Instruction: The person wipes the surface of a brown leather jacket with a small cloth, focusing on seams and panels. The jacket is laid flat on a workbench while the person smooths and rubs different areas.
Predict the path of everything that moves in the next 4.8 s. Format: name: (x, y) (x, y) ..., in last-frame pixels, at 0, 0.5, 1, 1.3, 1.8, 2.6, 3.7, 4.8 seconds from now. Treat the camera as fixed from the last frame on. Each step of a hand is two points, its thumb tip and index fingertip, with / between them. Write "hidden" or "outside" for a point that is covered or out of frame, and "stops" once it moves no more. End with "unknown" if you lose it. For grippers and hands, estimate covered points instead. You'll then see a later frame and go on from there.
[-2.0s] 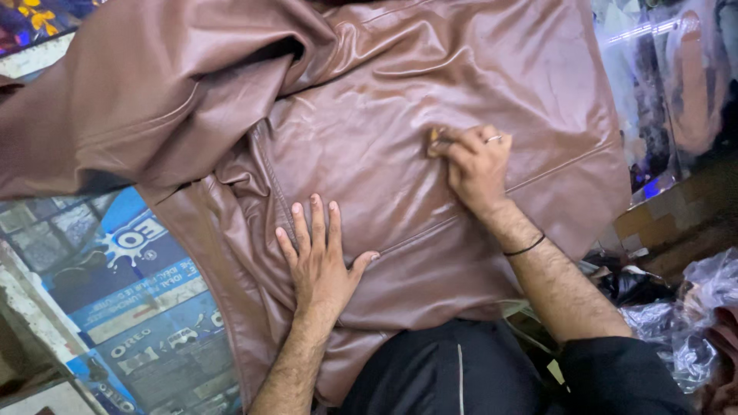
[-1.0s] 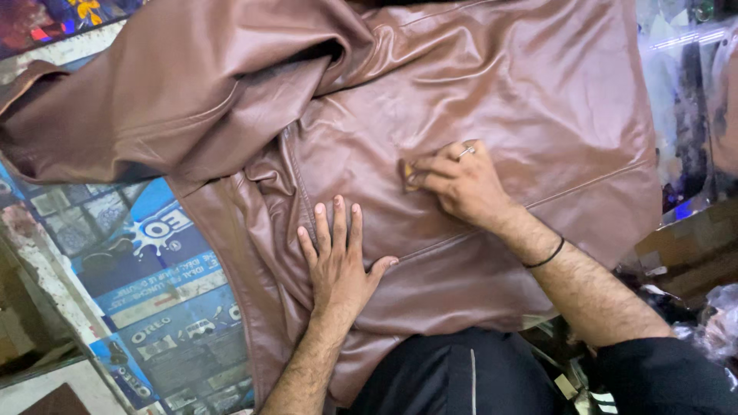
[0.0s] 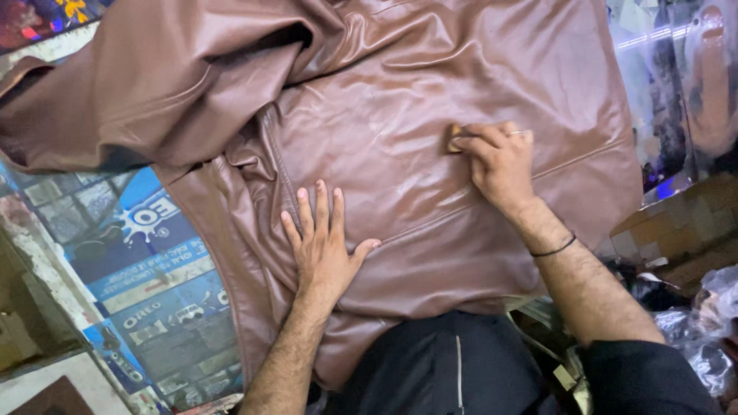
small brown-stained yellow sponge: (455, 138) (446, 198) (425, 208) (465, 217) (479, 210) (562, 175) (539, 150) (446, 213)
left hand: (379, 244)/(336, 190) (384, 245)/(341, 193) (395, 246)/(351, 199) (402, 246)/(358, 197) (408, 245)/(362, 196) (406, 243)/(363, 193) (412, 238)/(365, 190) (415, 242)/(365, 192)
right hand: (457, 169)/(439, 166) (462, 211)/(445, 205) (452, 205)/(433, 208) (483, 222)/(463, 224) (502, 211)/(480, 216) (583, 177)/(562, 182) (545, 163)/(532, 164) (475, 214)/(453, 212)

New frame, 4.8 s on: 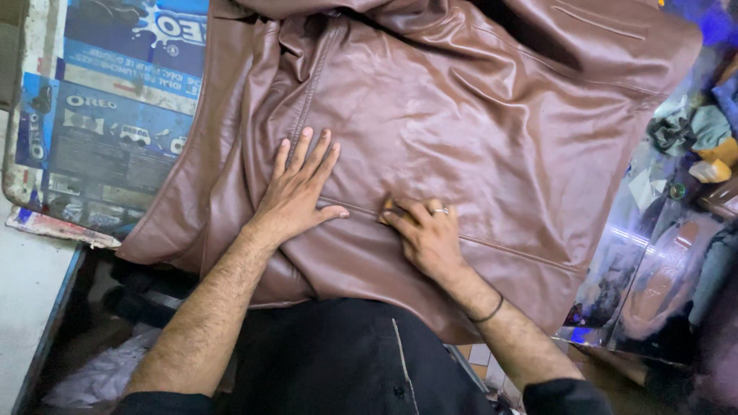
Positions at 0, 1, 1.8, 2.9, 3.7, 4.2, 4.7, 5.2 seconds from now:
small brown-stained yellow sponge: (389, 211) (449, 159) (450, 112) (697, 246) (640, 291) (568, 267) (423, 134) (393, 112)
left hand: (346, 217)/(337, 144) (351, 211)/(340, 138) (352, 208)/(341, 137) (323, 190)/(316, 138) (328, 185)/(324, 134) (318, 149)/(313, 103) (311, 69)/(321, 30) (300, 82)/(318, 49)
right hand: (410, 228)/(394, 213) (473, 165)/(467, 153) (469, 121)/(464, 107) (684, 258)/(701, 253) (629, 300)/(635, 292) (560, 273)/(589, 269) (420, 155)/(443, 134) (405, 136)/(400, 116)

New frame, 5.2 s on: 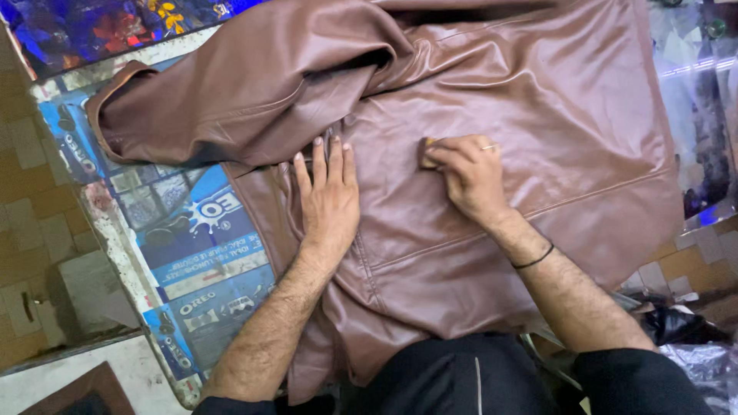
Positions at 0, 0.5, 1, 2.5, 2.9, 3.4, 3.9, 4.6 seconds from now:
small brown-stained yellow sponge: (429, 153) (422, 110) (410, 191) (386, 121) (357, 143) (364, 133) (363, 166) (443, 154)
left hand: (344, 179)/(341, 145) (343, 185)/(337, 151) (345, 178)/(337, 155) (344, 174)/(337, 162) (345, 173)/(339, 162) (343, 175)/(341, 163) (343, 173)/(344, 162) (364, 202)/(357, 180)
right hand: (450, 164)/(437, 154) (420, 137)/(405, 130) (442, 182)/(419, 175) (401, 137)/(381, 131) (381, 140)/(359, 136) (385, 146)/(366, 142) (392, 165)/(367, 161) (461, 170)/(446, 155)

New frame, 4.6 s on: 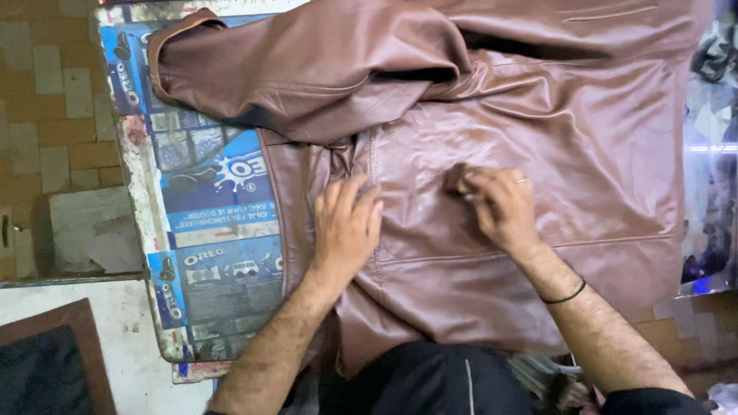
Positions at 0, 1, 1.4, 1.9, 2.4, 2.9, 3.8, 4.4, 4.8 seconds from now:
small brown-stained yellow sponge: (460, 180) (422, 190) (408, 168) (408, 232) (404, 176) (405, 223) (410, 254) (405, 258) (411, 240)
left hand: (377, 209)/(374, 186) (413, 271)/(385, 207) (415, 276)/(386, 209) (416, 275)/(387, 209) (419, 277)/(386, 211) (415, 274)/(389, 211) (416, 290)/(391, 214) (408, 288)/(386, 214) (406, 288)/(382, 212)
right hand: (473, 198)/(463, 181) (439, 194)/(423, 189) (416, 198)/(404, 191) (422, 227)/(406, 220) (420, 190)/(401, 186) (427, 213)/(410, 206) (434, 248)/(415, 242) (418, 267)/(408, 252) (427, 261)/(418, 242)

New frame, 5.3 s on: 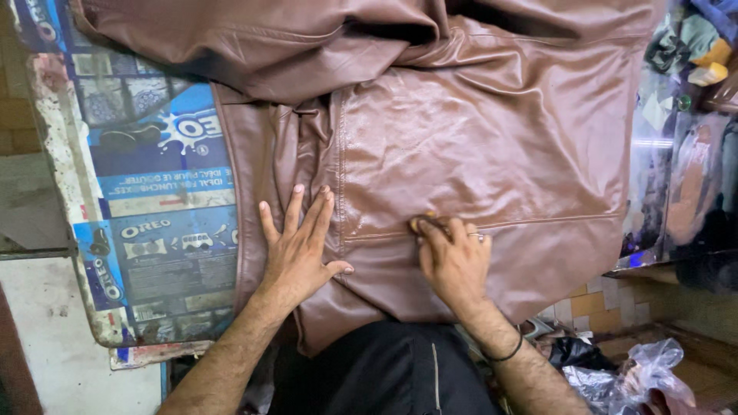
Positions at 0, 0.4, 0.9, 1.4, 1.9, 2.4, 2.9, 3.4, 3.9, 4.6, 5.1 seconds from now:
small brown-stained yellow sponge: (424, 222) (444, 223) (423, 216) (351, 198) (468, 215) (460, 205) (431, 188) (358, 211) (353, 243) (409, 215) (459, 212)
left hand: (351, 271)/(328, 194) (351, 272)/(327, 194) (349, 274)/(325, 194) (346, 278)/(319, 198) (348, 268)/(322, 198) (293, 259)/(283, 231) (342, 265)/(303, 245) (345, 270)/(304, 251) (344, 269)/(308, 251) (335, 267)/(314, 240) (350, 259)/(328, 232)
right hand: (429, 243)/(426, 225) (456, 239)/(452, 224) (420, 241)/(408, 225) (365, 223)/(345, 215) (466, 231)/(459, 220) (466, 221)/(469, 208) (434, 210)/(421, 204) (379, 219)/(359, 219) (374, 225)/(353, 226) (414, 234)/(400, 223) (461, 233)/(450, 221)

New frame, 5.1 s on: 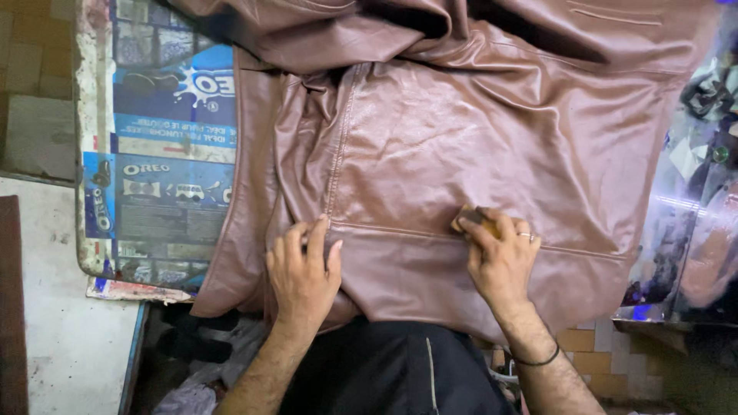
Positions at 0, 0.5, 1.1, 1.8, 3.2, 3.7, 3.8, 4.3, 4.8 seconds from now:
small brown-stained yellow sponge: (466, 220) (397, 216) (374, 198) (375, 167) (462, 83) (446, 173) (477, 144) (455, 134) (450, 148)
left hand: (340, 245)/(321, 213) (352, 252)/(322, 193) (352, 251)/(321, 194) stops
right hand: (464, 242)/(454, 227) (422, 214)/(409, 204) (405, 195)/(390, 183) (391, 186)/(375, 176) (457, 107)/(445, 100) (469, 184)/(453, 174) (471, 172)/(457, 162) (454, 156)/(442, 146) (450, 178)/(435, 168)

